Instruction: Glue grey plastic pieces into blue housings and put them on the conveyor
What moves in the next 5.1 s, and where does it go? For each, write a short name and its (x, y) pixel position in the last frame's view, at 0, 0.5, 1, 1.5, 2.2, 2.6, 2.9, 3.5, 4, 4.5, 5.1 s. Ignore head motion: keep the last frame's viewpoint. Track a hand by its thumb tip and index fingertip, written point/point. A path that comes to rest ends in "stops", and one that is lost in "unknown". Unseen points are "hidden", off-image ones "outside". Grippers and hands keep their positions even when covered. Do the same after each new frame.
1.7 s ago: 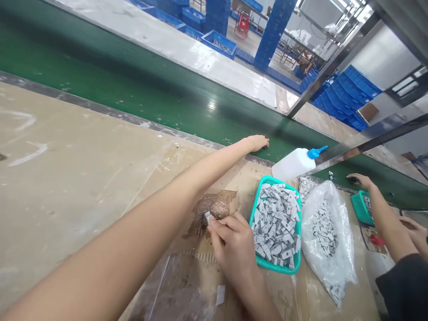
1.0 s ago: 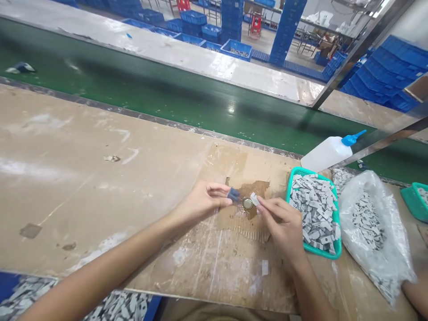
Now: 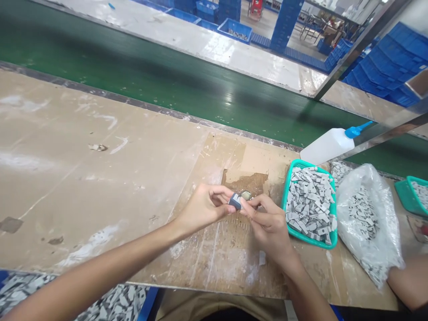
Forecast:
blue plastic housing: (235, 202) (252, 174) (223, 105) (83, 67) stops
blue plastic housing: hidden hidden hidden hidden (292, 141) (292, 141) (292, 141) (292, 141) (271, 141) (237, 140) (240, 200)
small grey plastic piece: hidden hidden (289, 193) (294, 191) (249, 193) (244, 195) (244, 195) (244, 195) (246, 193) (248, 193) (248, 197)
left hand: (242, 211)/(239, 206) (235, 175)/(230, 173) (219, 110)/(214, 110) (210, 130)/(211, 130) (203, 144)/(209, 140) (204, 145)/(210, 142) (204, 146)/(210, 143) (208, 146)/(216, 144) (266, 135)/(284, 134) (243, 144)/(248, 141) (243, 209)/(246, 199)
right hand: (247, 210)/(233, 201) (296, 195)/(295, 188) (291, 196)/(285, 191) (296, 193)/(288, 182) (251, 198)/(251, 189) (248, 202)/(245, 197) (247, 203)/(245, 199) (249, 203)/(244, 198) (251, 198)/(244, 195) (253, 198)/(246, 197) (257, 205)/(249, 198)

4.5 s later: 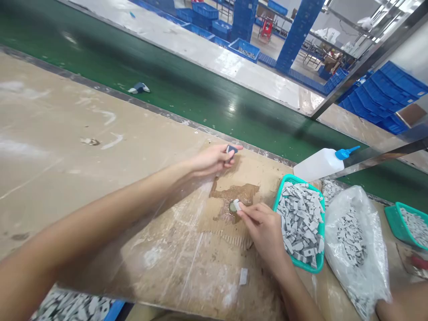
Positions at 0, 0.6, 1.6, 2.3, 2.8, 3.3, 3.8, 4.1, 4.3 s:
blue plastic housing: (231, 151) (227, 211) (221, 212) (214, 183) (216, 109) (197, 106) stops
small grey plastic piece: (237, 205) (235, 210) (226, 207) hidden hidden hidden hidden hidden hidden
small grey plastic piece: hidden hidden hidden hidden hidden (284, 207) (251, 208) (243, 203) (236, 204)
left hand: (237, 154)/(243, 152) (229, 221)/(234, 211) (227, 221)/(231, 211) (221, 186)/(223, 175) (218, 110)/(211, 117) (255, 167)/(252, 169) (255, 213)/(253, 200) (251, 176)/(253, 172) (253, 151)/(259, 147)
right hand: (241, 210)/(234, 209) (244, 219)/(235, 211) (237, 220)/(220, 209) (299, 207)/(293, 204) (279, 233)/(275, 231) (281, 212)/(286, 216) (252, 213)/(248, 203) (246, 210)/(243, 199) (242, 213)/(234, 204)

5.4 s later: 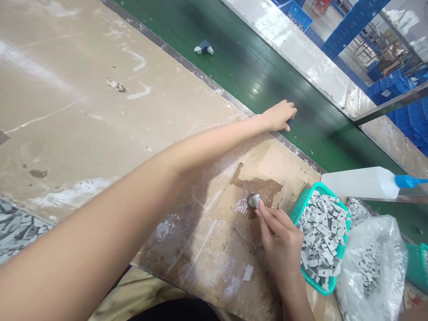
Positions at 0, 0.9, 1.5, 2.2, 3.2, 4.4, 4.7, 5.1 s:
blue plastic housing: (290, 122) (262, 205) (262, 205) (263, 123) (194, 52) stops
small grey plastic piece: (257, 201) (274, 210) (269, 203) hidden hidden hidden hidden hidden
left hand: (285, 128)/(291, 122) (266, 232)/(269, 211) (269, 223)/(272, 207) (266, 132)/(261, 123) (245, 131)/(246, 129) (234, 132)/(242, 124) stops
right hand: (262, 214)/(255, 201) (277, 223)/(281, 213) (277, 223)/(272, 209) (315, 217)/(310, 207) (316, 213)/(309, 208) (259, 211)/(256, 204) stops

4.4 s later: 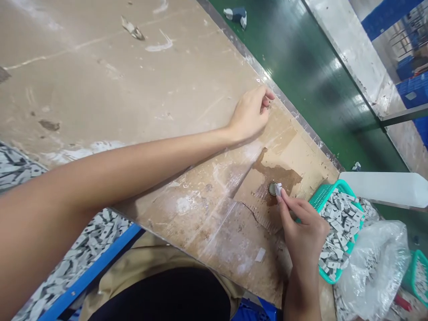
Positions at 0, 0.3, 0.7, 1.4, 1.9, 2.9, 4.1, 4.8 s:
blue plastic housing: (356, 167) (356, 167) (356, 167) (356, 167) (392, 127) (284, 198) (263, 183) (240, 147)
small grey plastic piece: (278, 189) (277, 189) (280, 190) (295, 190) (296, 190) (295, 202) (285, 188) hidden
left hand: (263, 112)/(274, 103) (263, 112)/(274, 103) (261, 114)/(275, 107) (330, 140)/(343, 146) (345, 126)/(351, 125) (278, 206)/(286, 200) (277, 198)/(288, 180) (281, 162)/(277, 140)
right hand: (282, 199)/(279, 192) (281, 199)/(276, 193) (284, 200)/(281, 192) (300, 200)/(291, 189) (302, 201)/(291, 189) (301, 215)/(304, 205) (291, 211)/(289, 185) (327, 218)/(318, 206)

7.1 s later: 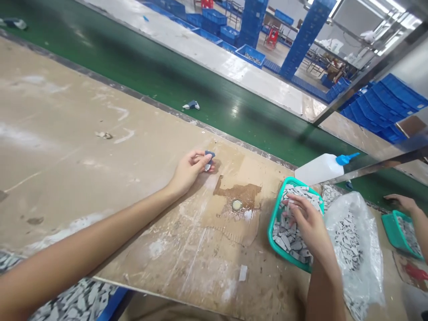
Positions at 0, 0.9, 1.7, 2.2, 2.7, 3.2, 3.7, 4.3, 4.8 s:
blue plastic housing: (209, 159) (139, 170) (134, 176) (215, 195) (225, 207) (224, 205) (217, 192) (232, 172) (228, 124)
small grey plastic piece: (286, 202) (241, 202) (233, 205) (247, 203) (236, 207) (231, 205) hidden hidden hidden
small grey plastic piece: hidden hidden hidden hidden hidden hidden hidden (283, 214) (253, 212)
left hand: (215, 157)/(209, 159) (210, 156)/(206, 158) (211, 157)/(207, 160) (227, 204)/(231, 195) (225, 212)/(233, 208) (228, 212)/(231, 207) (222, 194)/(222, 186) (226, 168)/(225, 168) (224, 121)/(222, 118)
right hand: (291, 203)/(285, 198) (241, 209)/(242, 200) (236, 212)/(234, 208) (251, 210)/(248, 201) (244, 218)/(236, 206) (240, 218)/(225, 205) (291, 209)/(286, 208) (285, 213)/(282, 213) (252, 211)/(246, 206)

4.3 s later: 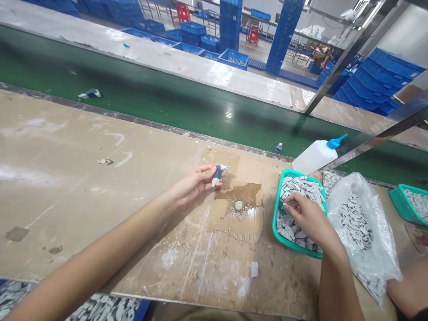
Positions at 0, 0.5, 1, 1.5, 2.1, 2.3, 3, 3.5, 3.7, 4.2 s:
blue plastic housing: (218, 174) (213, 129) (150, 127) stops
blue plastic housing: (279, 148) (279, 148) (246, 147) (230, 154) (198, 167) (187, 183) (201, 188) (227, 202) (226, 204) (223, 205)
small grey plastic piece: (284, 206) (252, 208) (240, 201) (237, 203) (236, 203) (237, 203) (243, 198) (240, 204) (236, 204) (232, 203)
left hand: (221, 171)/(220, 171) (215, 126)/(212, 124) (250, 147)/(263, 143) (248, 143)/(255, 141) (232, 156)/(231, 161) (220, 177)/(219, 176) (224, 191)/(226, 191) (236, 212)/(236, 203) (234, 212)/(236, 203) (230, 210)/(234, 206)
right hand: (286, 204)/(284, 205) (251, 208)/(246, 203) (245, 206)/(240, 201) (243, 210)/(238, 206) (242, 210)/(237, 207) (243, 210)/(238, 206) (249, 205)/(244, 196) (249, 215)/(241, 203) (247, 217)/(237, 204) (244, 218)/(229, 206)

